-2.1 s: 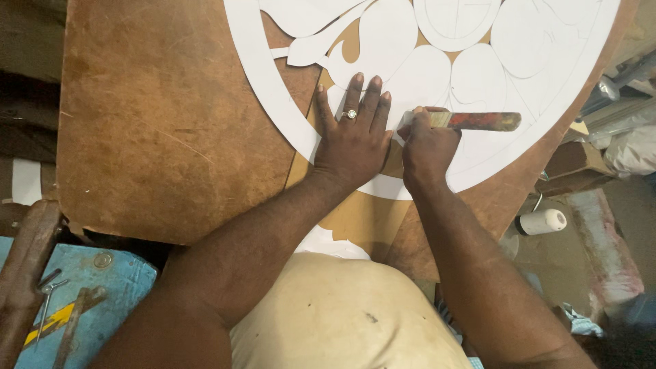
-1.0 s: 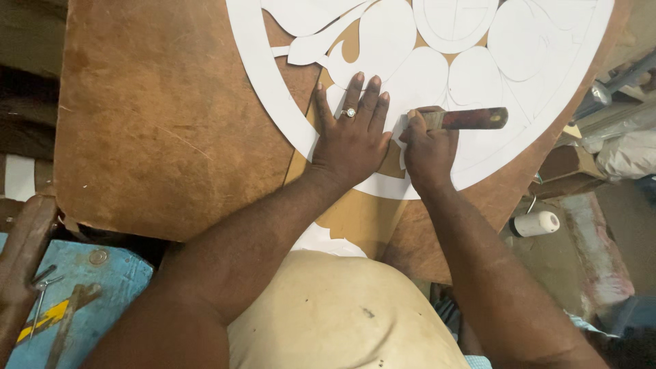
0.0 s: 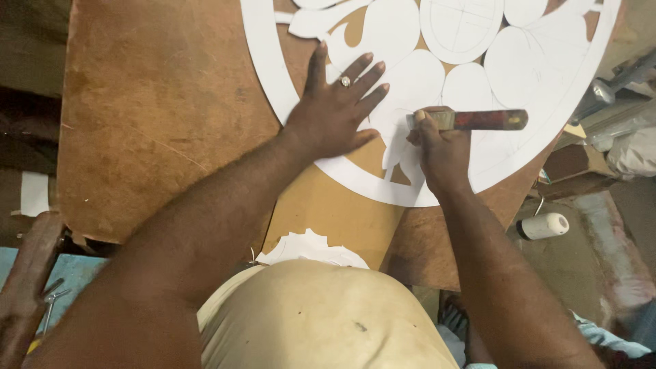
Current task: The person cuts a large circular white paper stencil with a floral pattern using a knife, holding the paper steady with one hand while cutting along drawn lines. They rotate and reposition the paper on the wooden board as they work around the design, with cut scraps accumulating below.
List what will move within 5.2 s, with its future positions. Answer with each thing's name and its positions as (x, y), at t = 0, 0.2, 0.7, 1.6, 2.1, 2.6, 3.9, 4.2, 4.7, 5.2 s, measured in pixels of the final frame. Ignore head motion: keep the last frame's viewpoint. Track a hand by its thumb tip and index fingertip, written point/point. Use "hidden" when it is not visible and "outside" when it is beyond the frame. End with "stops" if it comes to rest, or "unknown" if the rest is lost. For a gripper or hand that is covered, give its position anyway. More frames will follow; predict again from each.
large circular white paper floral stencil: (461, 15) (473, 28) (477, 33) (478, 32) (478, 32) (478, 32) (410, 41) (394, 43) (377, 44) (353, 61)
knife with worn red handle: (468, 121) (455, 111) (449, 109) (444, 101) (442, 101) (439, 103) (503, 219) (514, 219) (572, 218) (580, 215)
left hand: (379, 134)/(387, 83) (377, 128)/(399, 72) (377, 111)/(386, 69) (382, 112)/(388, 69) (381, 113)/(388, 70) (380, 115)/(387, 72) (357, 175)/(356, 135) (359, 184)/(355, 145) (379, 197)/(389, 157) (382, 200)/(385, 179)
right hand: (420, 115)/(415, 120) (408, 107)/(403, 113) (402, 105)/(394, 111) (398, 103)/(396, 108) (399, 108)/(396, 112) (399, 111)/(398, 113) (486, 194)/(467, 199) (498, 191)/(477, 188) (539, 193)/(518, 182) (562, 188)/(529, 174)

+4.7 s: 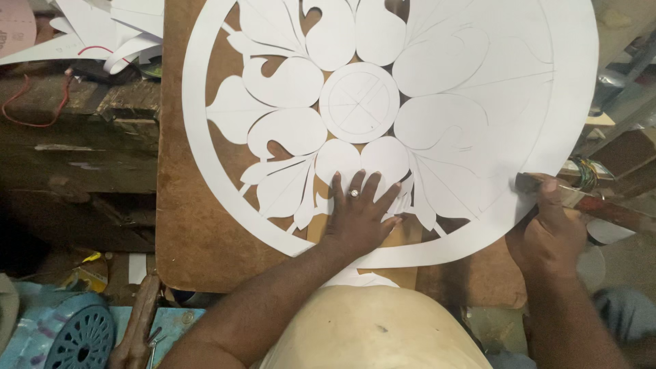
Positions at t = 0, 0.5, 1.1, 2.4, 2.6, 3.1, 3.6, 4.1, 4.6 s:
large circular white paper floral stencil: (359, 103) (342, 119) (336, 120) (338, 117) (340, 118) (343, 118) (344, 118) (349, 118) (352, 117)
knife with worn red handle: (586, 204) (583, 199) (579, 195) (570, 196) (573, 197) (572, 196) (570, 198) (570, 206) (572, 209)
left hand: (396, 221)/(395, 185) (398, 223)/(396, 205) (390, 207)/(392, 198) (410, 226)/(392, 212) (401, 230)/(385, 202) (396, 235)/(386, 213) (410, 228)/(391, 205) (390, 240)/(384, 204) (387, 236)/(391, 200)
right hand: (543, 187)/(524, 182) (553, 178)/(525, 173) (549, 171)/(517, 173) (542, 177)/(517, 175) (546, 173)/(519, 168) (545, 176)/(519, 172) (543, 180)/(519, 178) (543, 184)/(522, 181) (545, 185)/(524, 176)

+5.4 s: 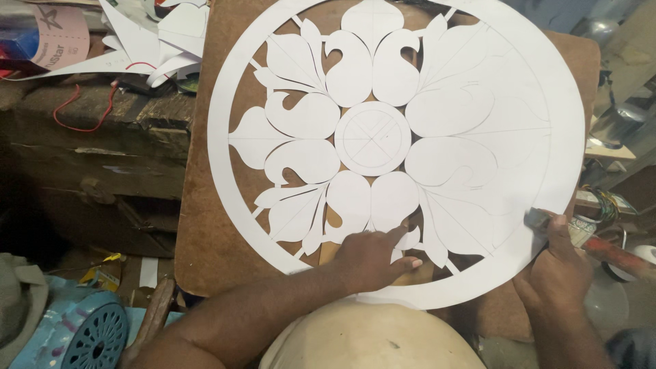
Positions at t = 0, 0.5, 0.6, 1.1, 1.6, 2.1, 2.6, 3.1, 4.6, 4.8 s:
large circular white paper floral stencil: (372, 138) (374, 137) (374, 138) (376, 138) (379, 136) (403, 138) (413, 130) (405, 121) (379, 90) (380, 92)
knife with worn red handle: (590, 244) (591, 245) (591, 245) (589, 247) (592, 249) (574, 284) (531, 293) (507, 278) (470, 173) (462, 155)
left hand: (417, 264)/(402, 222) (432, 249)/(412, 231) (430, 255)/(410, 232) (402, 260)/(403, 223) (426, 267)/(407, 224) (388, 262)/(387, 215) (374, 242)/(377, 193) (373, 230)/(369, 184) (400, 200)/(402, 162) (400, 196)/(404, 161)
right hand: (563, 218)/(536, 212) (565, 222)/(538, 218) (565, 225)/(541, 223) (564, 222)/(543, 216) (565, 223)/(543, 211) (547, 257)/(527, 245) (503, 272)/(485, 268) (480, 262)/(462, 262) (432, 166)/(427, 171) (426, 154)/(421, 166)

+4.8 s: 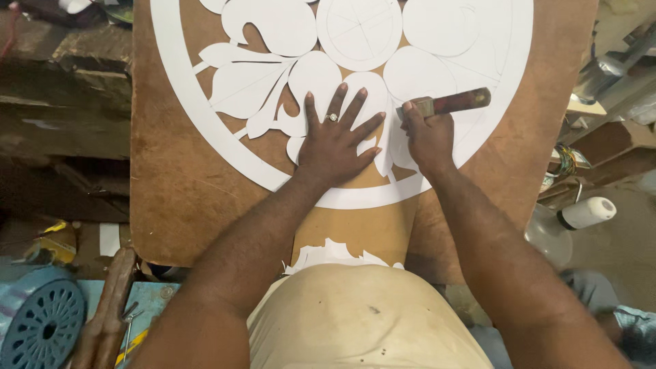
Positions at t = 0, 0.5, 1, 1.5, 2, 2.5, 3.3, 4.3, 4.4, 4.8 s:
knife with worn red handle: (445, 105) (443, 100) (443, 103) (445, 100) (443, 101) (442, 97) (441, 105) (440, 121) stops
right hand: (408, 104)/(402, 117) (407, 102)/(401, 118) (408, 104)/(403, 121) (407, 104)/(402, 119) (408, 106)/(402, 120) (406, 106)/(403, 121) (405, 111)/(402, 124) (403, 128)/(401, 140) (404, 129)/(401, 141) (404, 134)/(401, 145)

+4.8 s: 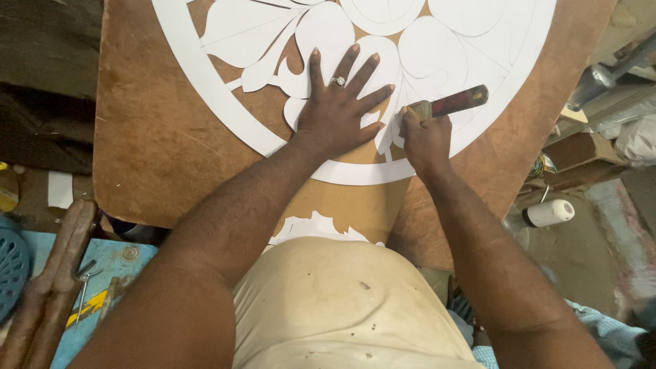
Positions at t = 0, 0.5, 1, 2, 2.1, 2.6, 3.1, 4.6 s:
knife with worn red handle: (443, 106) (439, 113) (436, 116) (452, 81) (452, 81) (453, 77) (449, 87) (439, 111)
right hand: (405, 110)/(400, 121) (402, 117)/(399, 123) (401, 124)/(399, 129) (413, 80)/(405, 93) (413, 80)/(405, 92) (411, 81)/(405, 94) (408, 92)/(403, 103) (401, 118)/(398, 124)

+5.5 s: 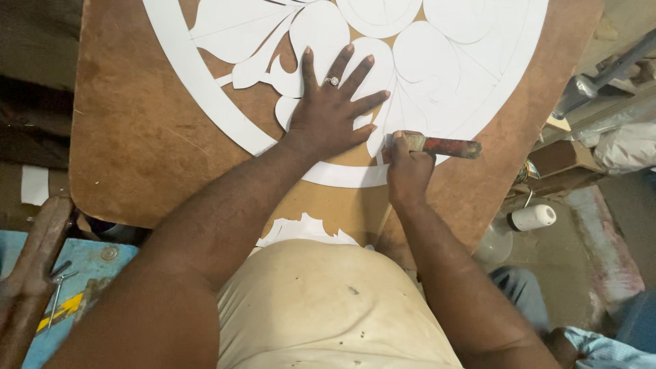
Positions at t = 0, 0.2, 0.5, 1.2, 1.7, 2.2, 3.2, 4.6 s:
knife with worn red handle: (434, 146) (430, 142) (433, 143) (432, 144) (443, 80) (431, 73) (432, 97) (422, 126)
left hand: (380, 125)/(390, 86) (380, 126)/(390, 86) (381, 125)/(391, 86) (378, 127)/(389, 87) (376, 129)/(386, 90) (378, 128)/(390, 89) (374, 129)/(388, 88) (372, 125)/(393, 102)
right hand: (398, 134)/(385, 150) (397, 132)/(387, 141) (398, 132)/(387, 140) (397, 128)/(387, 138) (403, 80)/(402, 92) (398, 81)/(400, 93) (397, 96)/(394, 102) (384, 118)/(385, 119)

